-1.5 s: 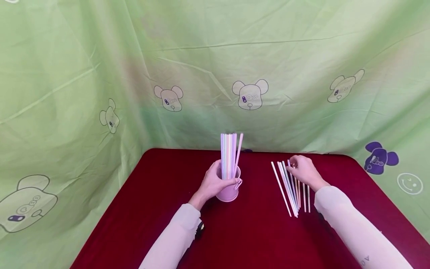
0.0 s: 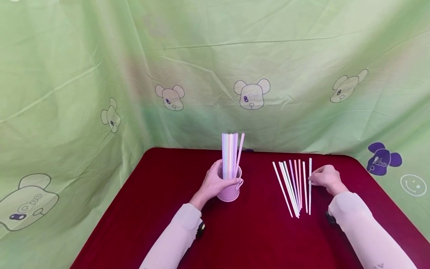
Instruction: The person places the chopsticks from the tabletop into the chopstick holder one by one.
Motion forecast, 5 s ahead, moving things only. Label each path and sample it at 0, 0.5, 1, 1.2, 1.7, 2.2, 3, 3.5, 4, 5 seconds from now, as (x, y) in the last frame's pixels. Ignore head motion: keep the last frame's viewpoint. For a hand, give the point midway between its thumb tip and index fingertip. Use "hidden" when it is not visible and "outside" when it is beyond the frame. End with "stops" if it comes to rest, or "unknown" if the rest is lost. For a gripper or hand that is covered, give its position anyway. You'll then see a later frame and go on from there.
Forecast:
pale mint chopstick: (310, 186) (290, 164) (269, 144) (263, 138) (244, 151) (237, 159) (239, 155) (239, 155) (239, 155) hidden
right hand: (316, 179) (297, 156) (276, 137) (270, 133) (250, 145) (242, 158) (256, 154) (285, 163) (310, 175) (315, 178)

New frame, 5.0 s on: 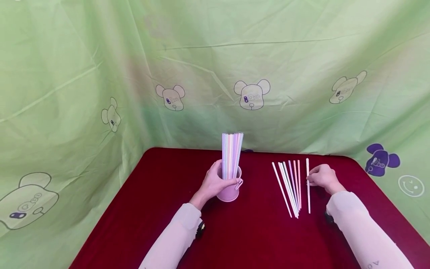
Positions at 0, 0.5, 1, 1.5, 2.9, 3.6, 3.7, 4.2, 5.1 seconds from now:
pale yellow chopstick: (308, 186) (294, 168) (268, 142) (255, 138) (239, 157) (239, 157) (239, 157) hidden hidden
salmon pink chopstick: (300, 185) (300, 185) (300, 185) (300, 185) (300, 185) (300, 185) (300, 185) (300, 183) (307, 192)
right hand: (314, 178) (301, 160) (275, 136) (261, 135) (247, 158) (286, 162) (293, 166) (308, 178) (315, 185)

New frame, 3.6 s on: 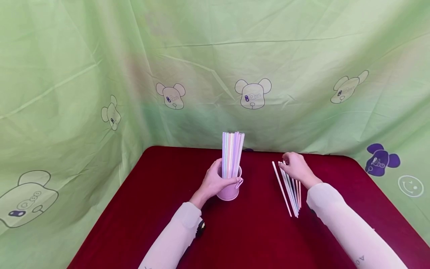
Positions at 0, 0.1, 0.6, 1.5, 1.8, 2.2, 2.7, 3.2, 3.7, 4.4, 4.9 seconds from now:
salmon pink chopstick: (300, 190) (300, 190) (303, 184) (308, 192) (307, 189) (293, 165) (271, 140) (252, 142) (241, 156) stops
right hand: (287, 162) (294, 166) (309, 178) (315, 185) (313, 183) (298, 158) (276, 135) (256, 139) (245, 157) (249, 158) (275, 154)

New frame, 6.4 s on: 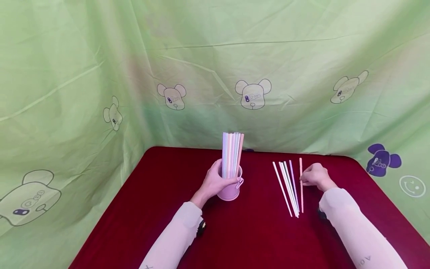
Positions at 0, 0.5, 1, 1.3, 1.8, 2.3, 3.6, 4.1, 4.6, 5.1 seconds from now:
salmon pink chopstick: (302, 185) (282, 161) (261, 137) (252, 142) (241, 155) stops
lavender chopstick: (294, 185) (294, 185) (294, 185) (294, 185) (294, 185) (294, 185) (294, 185) (297, 186) (299, 185) (283, 156)
right hand: (307, 179) (288, 153) (267, 133) (258, 138) (245, 156) (245, 160) (297, 171) (303, 179) (305, 177) (291, 147)

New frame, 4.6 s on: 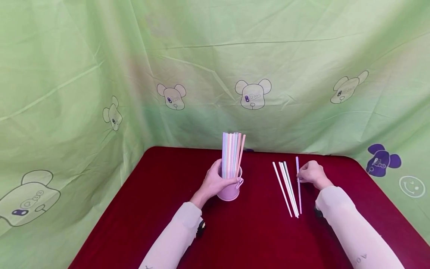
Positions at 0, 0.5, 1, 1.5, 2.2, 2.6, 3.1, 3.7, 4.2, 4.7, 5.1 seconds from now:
lavender chopstick: (299, 185) (283, 157) (263, 135) (245, 149) (238, 158) stops
light blue chopstick: (291, 188) (291, 188) (291, 188) (291, 188) (291, 188) (291, 188) (291, 188) (290, 187) (297, 190) (286, 173) (271, 150)
right hand: (304, 177) (291, 147) (270, 128) (251, 143) (244, 158) (260, 150) (284, 160) (296, 175) (301, 181) (291, 162) (278, 141)

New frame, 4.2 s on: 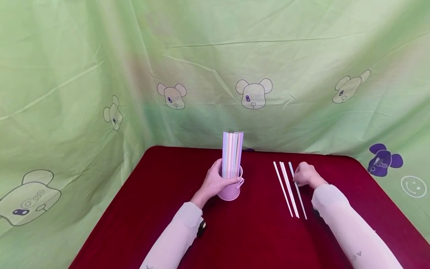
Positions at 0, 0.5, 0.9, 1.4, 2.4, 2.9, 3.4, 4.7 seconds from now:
light blue chopstick: (298, 191) (286, 173) (271, 150) (256, 136) (240, 157) stops
pale yellow chopstick: (290, 190) (290, 190) (290, 190) (290, 190) (290, 190) (290, 190) (290, 190) (299, 195)
right hand: (301, 181) (291, 162) (279, 141) (263, 130) (245, 158) (249, 156) (270, 158) (300, 185)

